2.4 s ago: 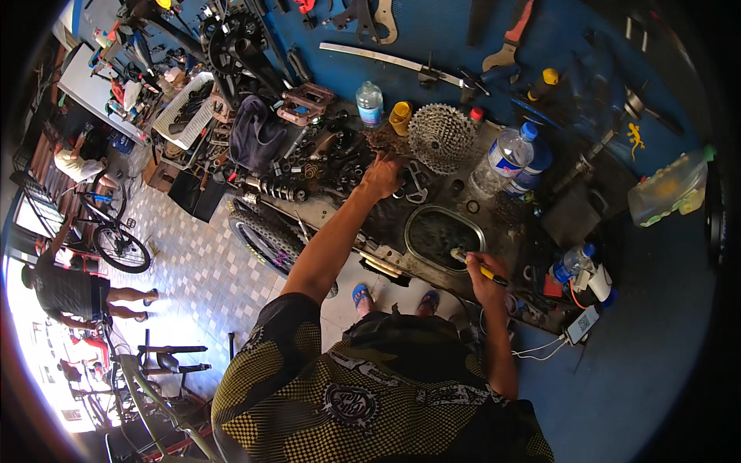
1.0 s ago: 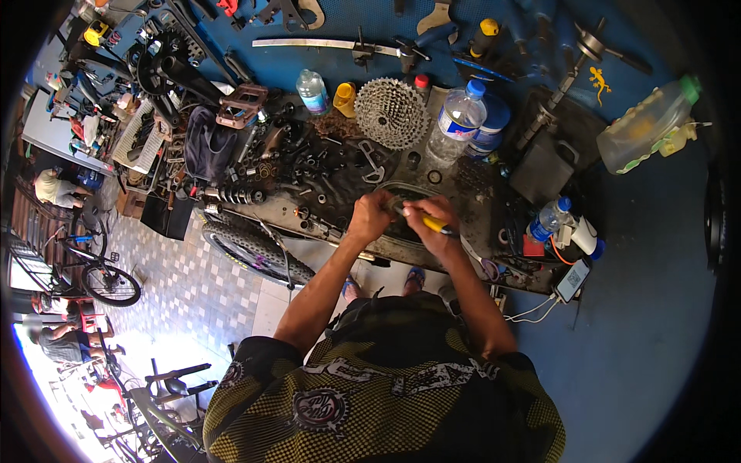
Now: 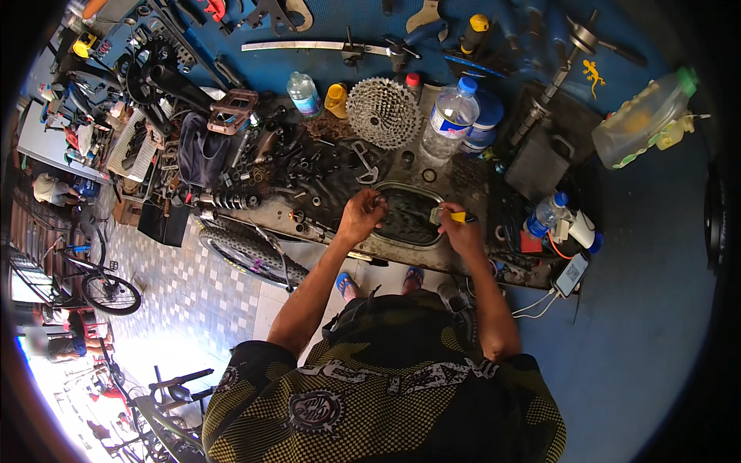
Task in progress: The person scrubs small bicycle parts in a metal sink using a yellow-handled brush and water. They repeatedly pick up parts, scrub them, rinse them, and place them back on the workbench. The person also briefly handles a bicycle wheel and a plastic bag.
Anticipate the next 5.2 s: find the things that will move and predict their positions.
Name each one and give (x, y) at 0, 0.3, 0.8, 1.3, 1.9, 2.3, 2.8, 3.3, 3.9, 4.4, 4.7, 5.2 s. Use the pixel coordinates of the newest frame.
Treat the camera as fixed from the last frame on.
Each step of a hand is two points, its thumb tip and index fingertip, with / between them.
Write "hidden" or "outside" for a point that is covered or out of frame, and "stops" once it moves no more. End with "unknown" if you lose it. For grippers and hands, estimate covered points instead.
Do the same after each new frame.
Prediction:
yellow-handled brush: (454, 216) (445, 217) (441, 216) (440, 216) (431, 223) (441, 215) (439, 218) (441, 228) (442, 207) (443, 217) (434, 230) (440, 208)
small dark metal cap: (380, 204) (387, 208) (394, 213) stops
left hand: (386, 205)/(382, 200) (395, 209)/(389, 200) (398, 216)/(393, 210) (399, 218)/(394, 213) (396, 214)/(393, 204) (396, 218)/(393, 211) (397, 217)/(392, 208) (398, 219)/(393, 213) (391, 219)/(389, 215) (395, 215)/(390, 212) (398, 217)/(390, 218) (390, 220)/(391, 217)
right hand: (440, 212)/(439, 208) (429, 211)/(437, 216) (418, 207)/(424, 207) (419, 208)/(422, 212) (414, 217)/(417, 213) (421, 209)/(425, 207) (419, 211)/(425, 211) (427, 222)/(436, 221) (421, 197)/(426, 210) (427, 213)/(432, 221) (422, 225)/(430, 222) (418, 199)/(426, 209)

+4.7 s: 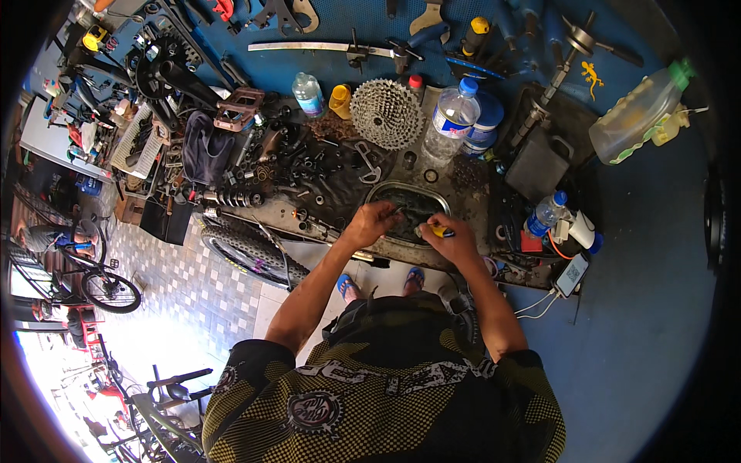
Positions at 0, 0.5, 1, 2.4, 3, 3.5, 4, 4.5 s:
yellow-handled brush: (437, 230) (442, 207) (447, 209) (440, 214) (475, 227) (478, 228) (457, 224) (446, 230)
small dark metal cap: (396, 211) (393, 214) (397, 211) (394, 213) hidden hidden hidden (290, 200)
left hand: (401, 217)/(393, 218) (393, 219)/(394, 217) (396, 218)/(395, 216) (390, 218)/(391, 212) (431, 223)/(428, 218) (393, 210)/(389, 206) (296, 197)/(286, 190) (355, 173)/(361, 148)
right hand: (424, 224)/(432, 222) (421, 198)/(429, 208) (426, 197)/(432, 209) (425, 201)/(429, 213) (464, 217)/(465, 226) (462, 215)/(464, 223) (447, 216)/(450, 223) (433, 226)/(441, 228)

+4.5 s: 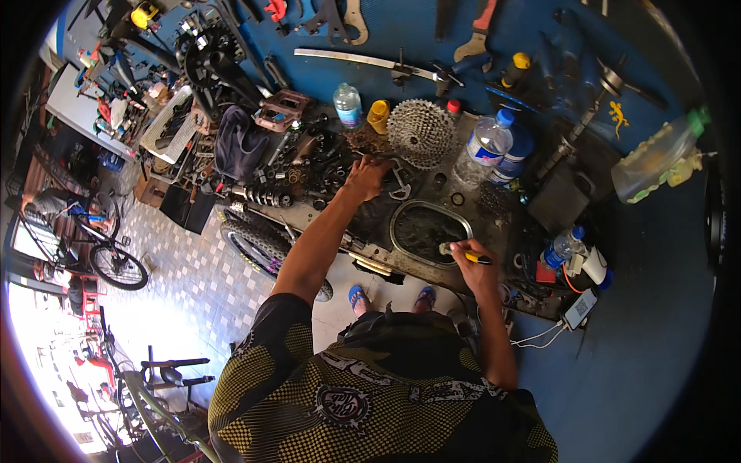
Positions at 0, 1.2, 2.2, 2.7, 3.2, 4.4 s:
yellow-handled brush: (465, 252) (461, 228) (450, 254) (458, 234) (459, 236) (459, 248)
left hand: (382, 188)/(391, 164) (417, 234)/(422, 217) (415, 233)/(416, 222) (417, 234)/(416, 221) (414, 226)/(413, 215) (414, 224)/(411, 219)
right hand: (453, 247)/(461, 250) (440, 225)/(445, 225) (439, 252)/(446, 247) (441, 226)/(444, 230) (448, 223)/(444, 232) (449, 244)/(452, 236)

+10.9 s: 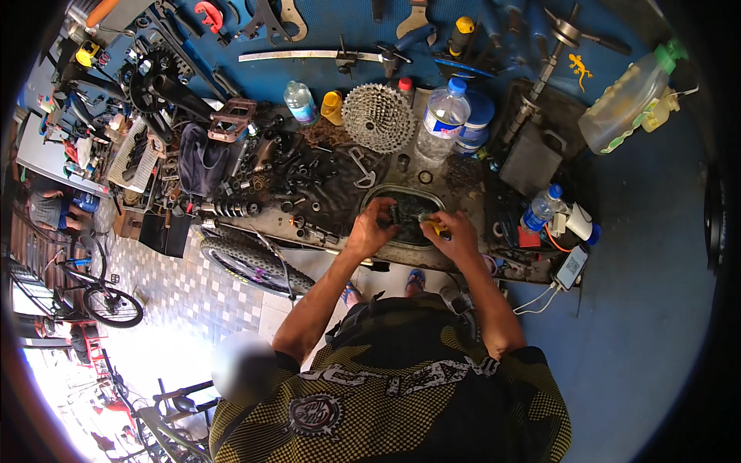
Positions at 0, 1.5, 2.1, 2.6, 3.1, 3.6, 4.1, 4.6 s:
yellow-handled brush: (434, 227) (427, 225) (434, 224) (420, 228) (437, 221) (436, 216) (432, 211) (440, 220)
right hand: (425, 222)/(434, 219) (412, 222)/(414, 216) (425, 219)/(432, 219) (408, 219)/(412, 214) (424, 217)/(429, 214) (422, 213)/(425, 212) (415, 209)/(422, 211) (420, 218)/(422, 218)

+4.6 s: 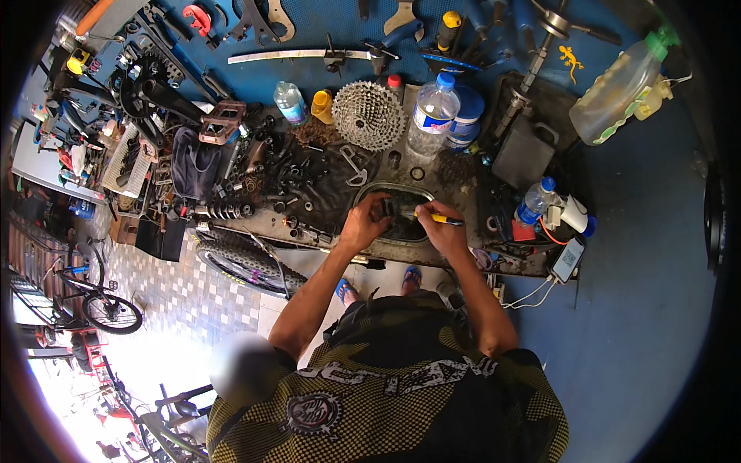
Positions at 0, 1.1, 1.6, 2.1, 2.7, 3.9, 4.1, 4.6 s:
yellow-handled brush: (434, 216) (422, 212) (431, 217) (420, 211) (416, 223) (417, 210) (423, 223) (412, 225)
right hand: (414, 215)/(417, 215) (403, 205)/(409, 202) (418, 213)/(424, 213) (399, 204)/(405, 203) (399, 213)/(403, 210) (397, 209)/(405, 208) (412, 222)/(420, 220) (395, 217)/(402, 212)

